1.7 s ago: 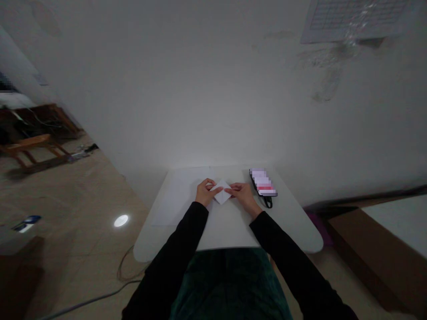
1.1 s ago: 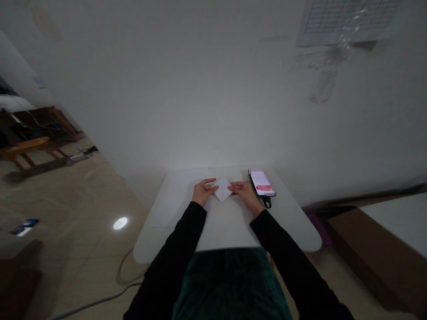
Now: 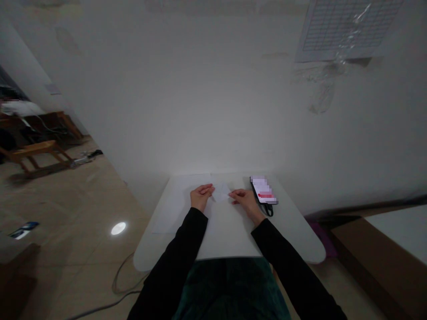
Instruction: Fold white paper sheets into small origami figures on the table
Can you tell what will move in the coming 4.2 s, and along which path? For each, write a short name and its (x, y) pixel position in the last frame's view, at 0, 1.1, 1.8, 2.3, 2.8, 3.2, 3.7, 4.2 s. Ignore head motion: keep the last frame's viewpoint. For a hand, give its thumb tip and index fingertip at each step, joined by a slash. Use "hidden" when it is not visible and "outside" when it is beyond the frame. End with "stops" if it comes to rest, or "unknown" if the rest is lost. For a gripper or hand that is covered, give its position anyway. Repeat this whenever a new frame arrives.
left hand: (215, 188)/(212, 185) (212, 187)/(209, 194) (215, 191)/(214, 186) (212, 193)/(215, 192) (218, 192)/(218, 195) (217, 191)/(210, 195) (217, 191)/(211, 195) (218, 191)/(210, 191)
right hand: (230, 194)/(232, 195) (226, 193)/(228, 196) (235, 194)/(228, 185) (224, 197)/(224, 195) stops

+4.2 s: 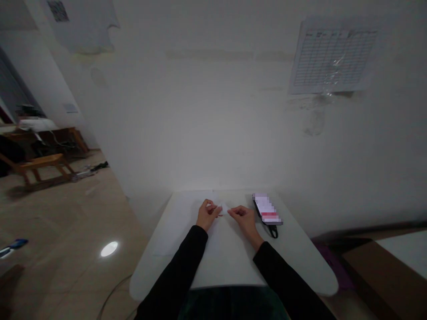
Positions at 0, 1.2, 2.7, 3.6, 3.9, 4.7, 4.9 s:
left hand: (223, 208)/(214, 208) (222, 209)/(216, 212) (228, 216)/(225, 213) (227, 215)/(222, 214) (229, 219)/(225, 215) (225, 204)/(221, 205) (226, 205)/(220, 210)

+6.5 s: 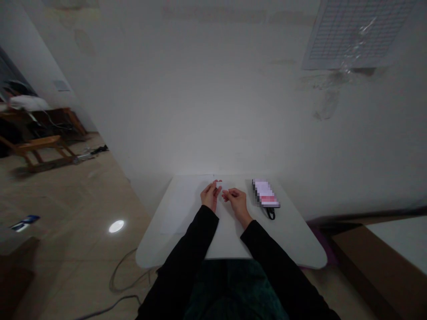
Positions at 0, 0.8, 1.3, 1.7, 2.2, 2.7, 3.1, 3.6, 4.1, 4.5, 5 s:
left hand: (215, 183)/(217, 182) (214, 183)/(215, 183) (223, 187)/(219, 187) (217, 194)/(214, 193) (218, 195)/(213, 193) (218, 195)/(212, 193) (213, 192)/(212, 191) (210, 194)/(208, 192) (210, 194)/(208, 192) (210, 191)/(208, 189) (210, 191)/(209, 188)
right hand: (225, 191)/(225, 194) (224, 190)/(224, 194) (236, 185)/(234, 185) (231, 187)/(228, 188) (233, 186)/(230, 187) (231, 187)/(228, 188) (230, 188)/(227, 188) (227, 194)/(222, 191) stops

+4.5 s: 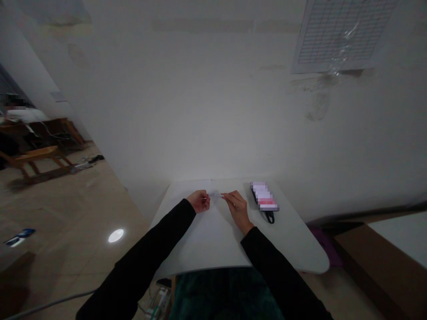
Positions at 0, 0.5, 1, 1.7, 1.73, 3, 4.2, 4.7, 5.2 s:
left hand: (207, 198)/(206, 195) (207, 197)/(206, 194) (207, 200)/(205, 197) (215, 197)/(212, 196) (215, 196)/(212, 196) (209, 188)/(210, 193) (220, 195)/(217, 185) (218, 194)/(222, 197) (221, 196)/(223, 191)

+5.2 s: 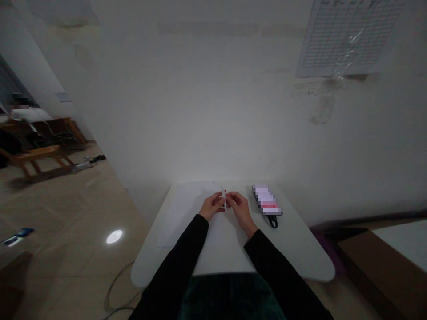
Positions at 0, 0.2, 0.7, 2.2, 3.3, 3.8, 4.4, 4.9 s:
left hand: (224, 199)/(225, 194) (222, 195)/(219, 188) (226, 201)/(222, 190) (223, 198)/(220, 191) (224, 201)/(225, 192) (221, 199)/(217, 194) (221, 197)/(217, 196) (223, 203)/(222, 198)

